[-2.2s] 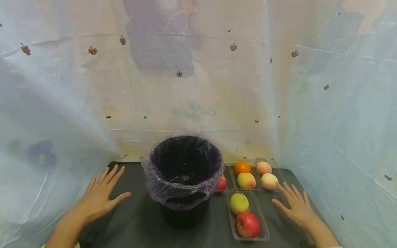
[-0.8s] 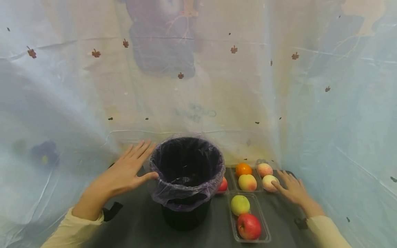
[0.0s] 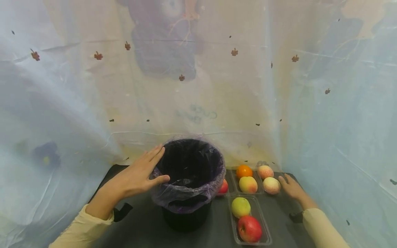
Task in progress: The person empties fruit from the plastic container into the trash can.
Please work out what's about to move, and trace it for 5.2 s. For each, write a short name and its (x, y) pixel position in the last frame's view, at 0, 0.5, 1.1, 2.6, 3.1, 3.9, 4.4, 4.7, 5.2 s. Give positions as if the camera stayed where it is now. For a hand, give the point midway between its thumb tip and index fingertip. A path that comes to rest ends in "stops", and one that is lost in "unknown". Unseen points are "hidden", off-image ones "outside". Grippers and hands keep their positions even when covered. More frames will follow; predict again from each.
clear plastic container: (270, 183) (270, 183) (273, 185) (266, 169) (256, 159) (243, 140) (236, 135) (230, 132) (224, 130)
pink peach: (265, 172) (265, 172) (270, 175) (265, 157) (256, 146) (239, 130) (231, 123) (225, 121) (217, 119)
pale yellow peach: (271, 185) (271, 185) (273, 188) (263, 171) (253, 163) (238, 149) (231, 143) (226, 142) (221, 141)
right hand: (283, 176) (285, 181) (284, 188) (277, 170) (269, 161) (254, 143) (247, 133) (243, 128) (235, 125)

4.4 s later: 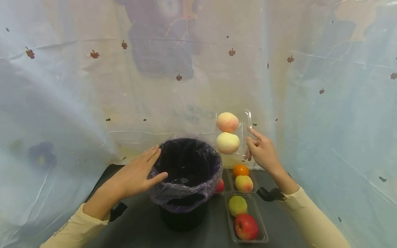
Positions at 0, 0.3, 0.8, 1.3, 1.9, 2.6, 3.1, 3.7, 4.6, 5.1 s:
clear plastic container: (233, 134) (227, 131) (221, 129) (218, 130) (216, 131) (225, 130) (245, 136) (260, 148) (278, 167) (284, 184)
pink peach: (228, 122) (222, 120) (214, 119) (207, 120) (203, 121) (197, 158) (193, 186) stops
pale yellow peach: (228, 143) (223, 141) (218, 140) (213, 141) (211, 141) (192, 166) (178, 183) stops
right hand: (243, 132) (239, 127) (232, 124) (225, 124) (223, 125) (232, 124) (255, 133) (271, 146) (290, 167) (296, 179)

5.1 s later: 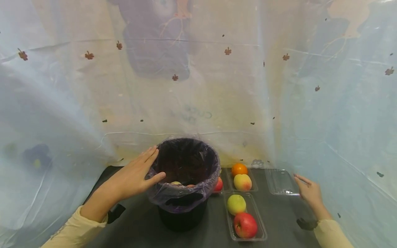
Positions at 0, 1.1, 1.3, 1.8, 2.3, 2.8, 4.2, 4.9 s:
right hand: (294, 176) (293, 185) (292, 186) (286, 178) (265, 172) (253, 172) (249, 176) (248, 175)

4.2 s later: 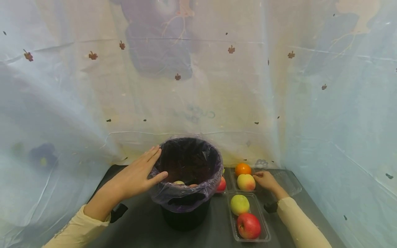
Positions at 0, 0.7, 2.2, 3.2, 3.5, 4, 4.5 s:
clear plastic container: (245, 180) (244, 179) (249, 173) (245, 152) (244, 146) (241, 137) (231, 131)
orange: (243, 169) (242, 169) (245, 159) (240, 142) (238, 135) (235, 126) (226, 121)
yellow peach with red blush: (246, 182) (244, 181) (246, 173) (241, 159) (239, 154) (236, 146) (226, 142)
right hand: (252, 176) (252, 175) (261, 165) (258, 147) (258, 141) (254, 130) (245, 122)

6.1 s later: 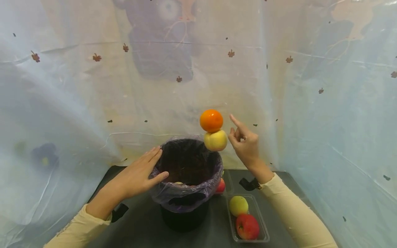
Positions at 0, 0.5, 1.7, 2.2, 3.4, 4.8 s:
clear plastic container: (220, 129) (217, 131) (251, 146) (255, 159) (258, 177) (255, 181)
orange: (212, 121) (200, 126) hidden hidden hidden hidden
right hand: (229, 123) (228, 124) (263, 144) (268, 157) (268, 172) (266, 177)

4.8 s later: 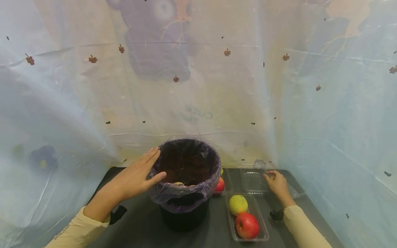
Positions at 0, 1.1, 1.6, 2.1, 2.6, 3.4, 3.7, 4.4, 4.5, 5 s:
right hand: (265, 175) (247, 173) (240, 172) (234, 175) (229, 174) (225, 178) (225, 179) (225, 180) (225, 179) (228, 177)

